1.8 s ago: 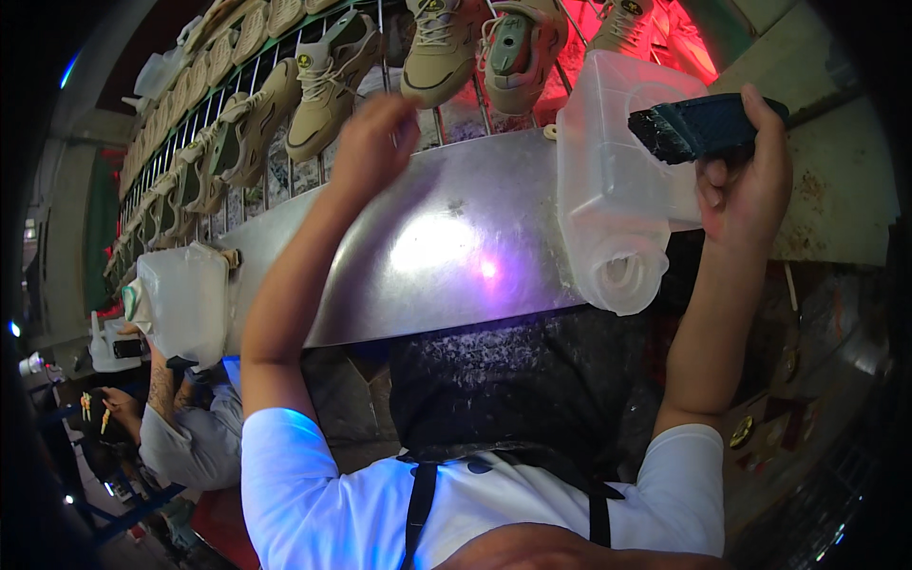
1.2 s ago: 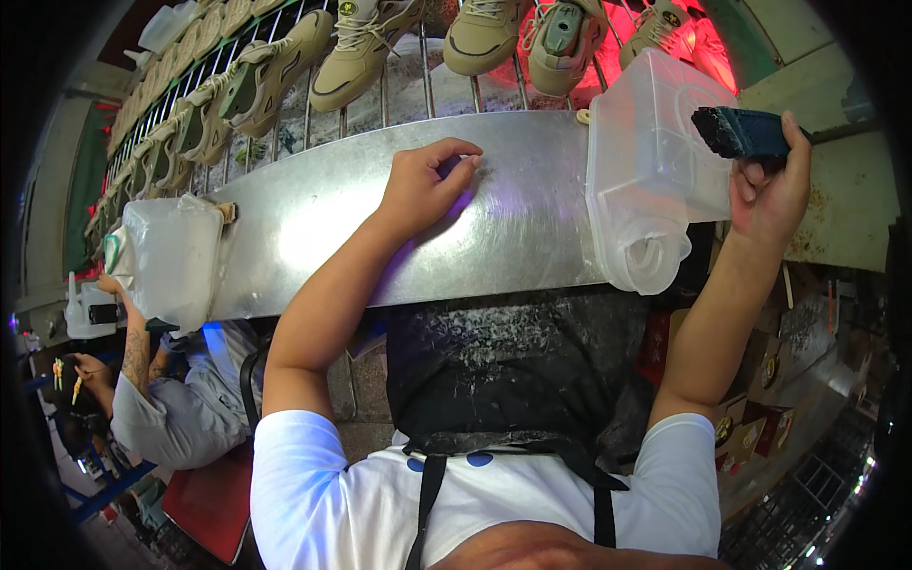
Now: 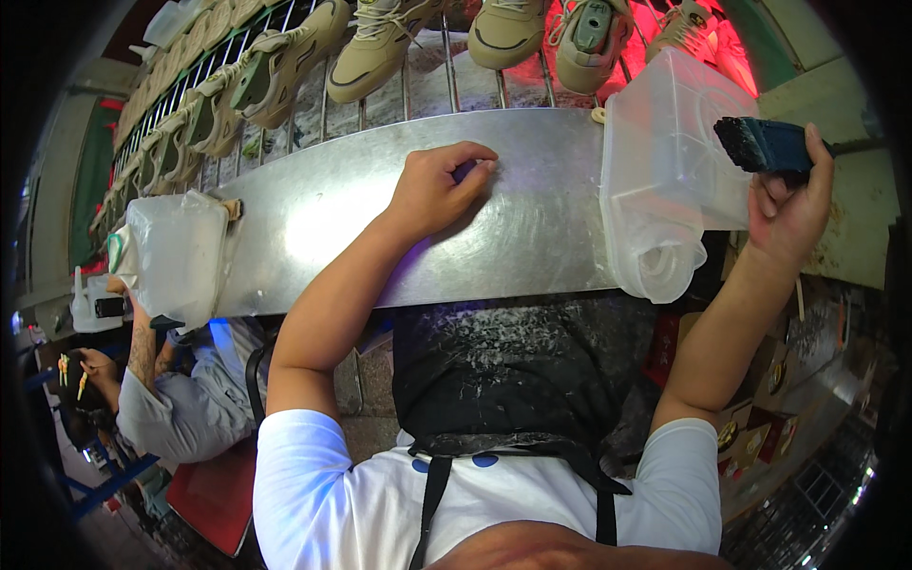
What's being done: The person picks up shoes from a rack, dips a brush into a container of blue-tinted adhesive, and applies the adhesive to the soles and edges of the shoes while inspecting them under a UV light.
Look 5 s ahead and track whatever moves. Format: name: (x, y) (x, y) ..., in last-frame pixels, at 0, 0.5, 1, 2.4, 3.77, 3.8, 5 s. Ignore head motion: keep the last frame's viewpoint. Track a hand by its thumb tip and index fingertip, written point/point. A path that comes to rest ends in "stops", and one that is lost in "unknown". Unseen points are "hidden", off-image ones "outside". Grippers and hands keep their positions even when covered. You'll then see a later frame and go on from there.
beige lace-up sneaker without outsole: (218, 107) (218, 107) (218, 107) (218, 107) (218, 107) (218, 107) (218, 44)
left hand: (486, 167)/(491, 156) (489, 166)/(492, 156) (491, 166)/(491, 159) (480, 164)/(484, 155) (302, 68)/(306, 58) (286, 65)/(283, 58) (233, 95)/(200, 98)

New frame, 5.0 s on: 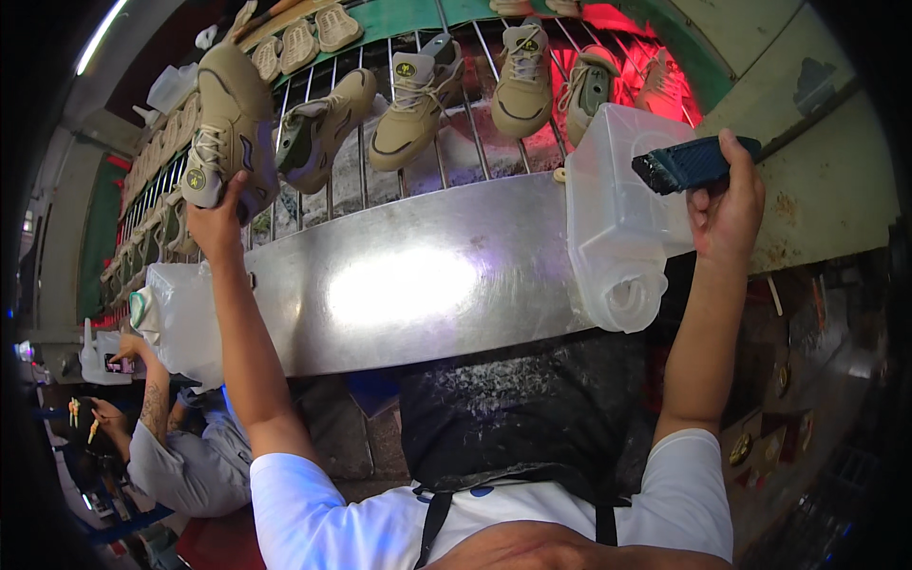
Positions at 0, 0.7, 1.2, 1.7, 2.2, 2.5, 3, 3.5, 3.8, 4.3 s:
dark teal adhesive brush: (691, 164) (695, 302) (647, 309) (652, 298) (651, 301) (651, 306) (517, 330) (522, 375) (514, 437) (521, 365)
beige lace-up sneaker without outsole: (232, 125) (491, 301) (480, 265) (454, 243) (430, 251) (455, 331) (436, 370) (431, 369) stops
left hand: (246, 174)/(215, 173) (439, 345)/(532, 253) (412, 287)/(368, 130) (433, 291)/(406, 203) (413, 278)/(408, 239) (379, 311)/(415, 253) (419, 444)/(409, 397) (434, 436)/(416, 410) (434, 433)/(411, 418) (449, 420)/(414, 433)
right hand: (730, 130)/(719, 153) (720, 274)/(698, 274) (650, 302)/(650, 293) (651, 311)/(646, 289) (653, 311)/(646, 288) (675, 305)/(662, 297) (560, 345)/(525, 331) (537, 397)/(522, 367) (523, 434)/(516, 410) (521, 376)/(522, 361)

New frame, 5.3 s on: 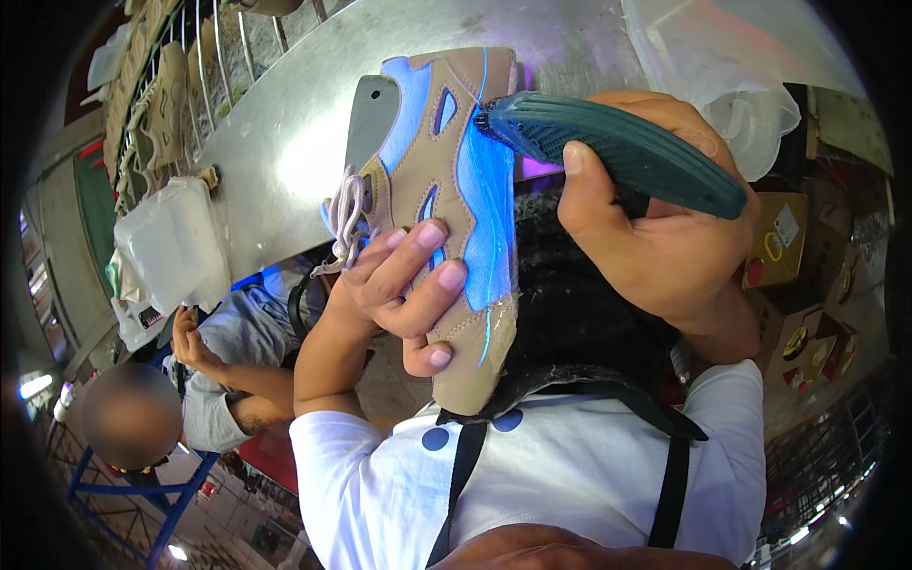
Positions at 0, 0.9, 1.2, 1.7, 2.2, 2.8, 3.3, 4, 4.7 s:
dark teal adhesive brush: (610, 148) (598, 274) (609, 289) (620, 374) (626, 416) (629, 495) (698, 559) hidden (845, 207)
beige lace-up sneaker without outsole: (442, 217) (445, 230) (449, 229) (466, 248) (489, 296) (508, 323) (544, 226) (507, 43) (348, 39)
left hand: (457, 311)/(449, 358) (456, 319)/(435, 308) (434, 344)/(448, 272) (441, 343)/(460, 234) (468, 294)/(466, 256) (463, 260)/(491, 217) (492, 179)/(488, 63) (449, 162)/outside (380, 223)/(374, 25)
right hand: (584, 159)/(591, 120) (610, 290)/(605, 261) (623, 308)/(603, 268) (625, 392)/(625, 344) (636, 435)/(639, 392) (634, 508)/(657, 476) (697, 553)/(744, 555) unknown

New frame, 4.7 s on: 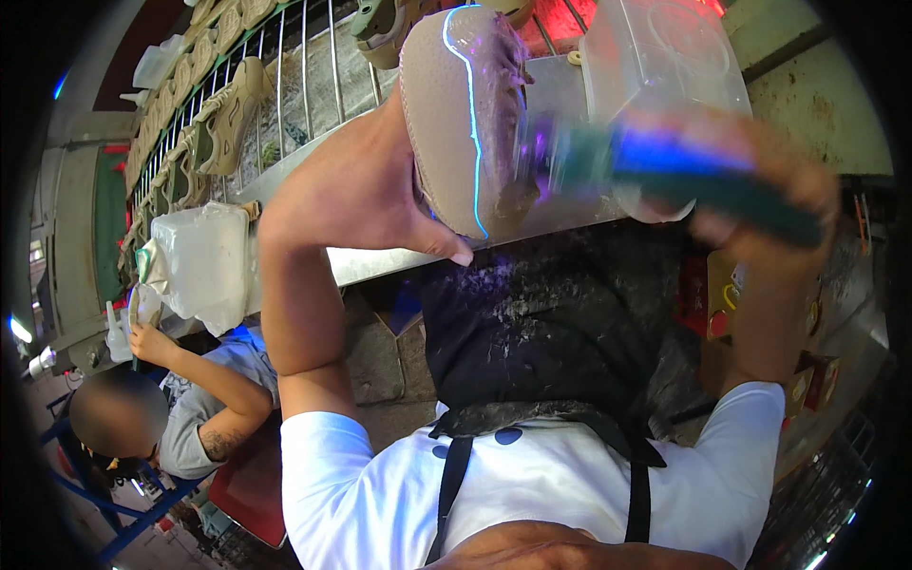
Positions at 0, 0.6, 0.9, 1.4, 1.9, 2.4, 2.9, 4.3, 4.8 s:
dark teal adhesive brush: (677, 174) (637, 188) (624, 190) (590, 181) (613, 171) (646, 85) (608, 152) (696, 176) (690, 186)
beige lace-up sneaker without outsole: (467, 121) (472, 131) (468, 140) (464, 143) (460, 131) (467, 126) (463, 136) (385, 149) (367, 164)
left hand: (458, 244)/(484, 118) (453, 224)/(487, 127) (462, 210)/(473, 105) (463, 190)/(490, 10) (457, 178)/(456, 59) (463, 194)/(462, 66) (474, 182)/(477, 48) (430, 235)/(342, 148) (407, 240)/(336, 164)
right hand: (707, 227)/(688, 152) (664, 210)/(636, 163) (640, 210)/(612, 180) (608, 211)/(585, 181) (627, 186)/(607, 149) (664, 131)/(633, 59) (629, 173)/(601, 140) (692, 185)/(693, 170) (696, 187)/(689, 175)

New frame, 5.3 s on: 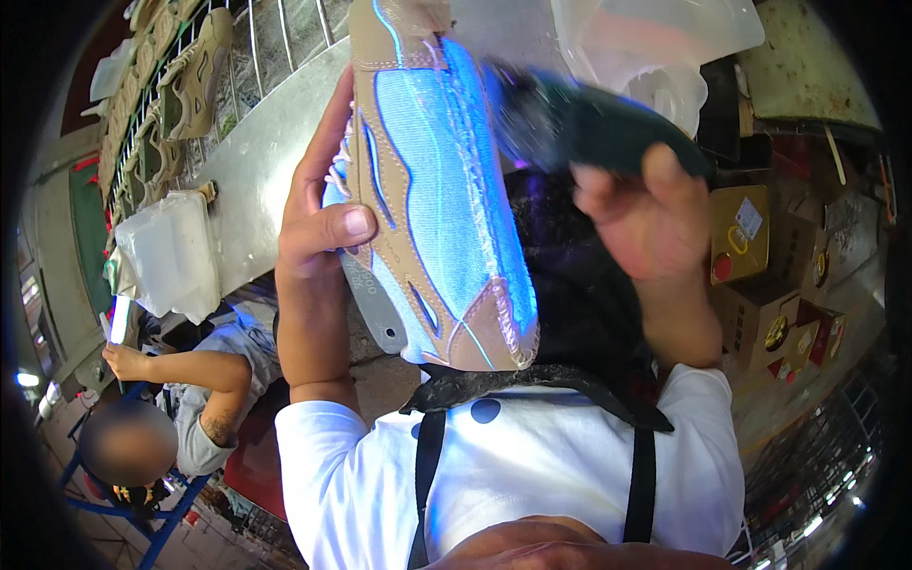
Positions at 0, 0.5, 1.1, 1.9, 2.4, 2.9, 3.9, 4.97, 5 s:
dark teal adhesive brush: (596, 125) (629, 182) (625, 180) (597, 231) (577, 280) (563, 324) (598, 332) (671, 226) (682, 225)
beige lace-up sneaker without outsole: (430, 185) (421, 203) (421, 216) (417, 214) (405, 207) (397, 227) (384, 204) (340, 236) (344, 232)
left hand: (362, 217)/(362, 81) (359, 242)/(365, 88) (373, 280)/(374, 106) (372, 251)/(362, 94) (373, 210)/(345, 85) (349, 225)/(335, 98) (298, 177)/(327, 105) (334, 240)/(399, 238) (339, 242)/(405, 244)
right hand: (673, 156)/(606, 128) (641, 264)/(625, 175) (644, 205)/(668, 155) (612, 265)/(592, 200) (581, 305)/(570, 249) (573, 338)/(551, 292) (602, 329)/(565, 258) (672, 197)/(581, 62) (670, 197)/(581, 62)

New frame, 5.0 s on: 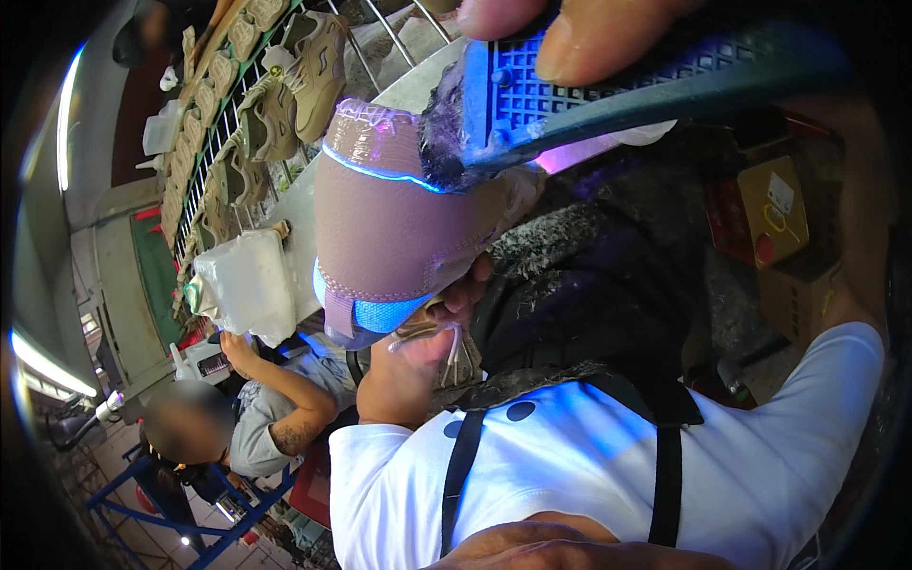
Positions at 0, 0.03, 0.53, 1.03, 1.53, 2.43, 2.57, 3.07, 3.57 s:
dark teal adhesive brush: (627, 88) (634, 85) (597, 114) (580, 153) (590, 110) outside outside outside outside
beige lace-up sneaker without outsole: (413, 228) (417, 223) (448, 248) (458, 255) (441, 266) (309, 153) (320, 138) (380, 8) (397, 9)
left hand: (408, 231)/(466, 230) (413, 232)/(471, 233) (480, 262)/(509, 298) (482, 258)/(518, 302) (425, 227)/(472, 239) (313, 135)/(297, 108) (322, 115)/(303, 86) outside outside
right hand: (618, 71)/(530, 14) (618, 72)/(530, 14) (608, 107)/(517, 39) (627, 165)/(571, 130) (604, 142)/(584, 110) outside outside outside outside

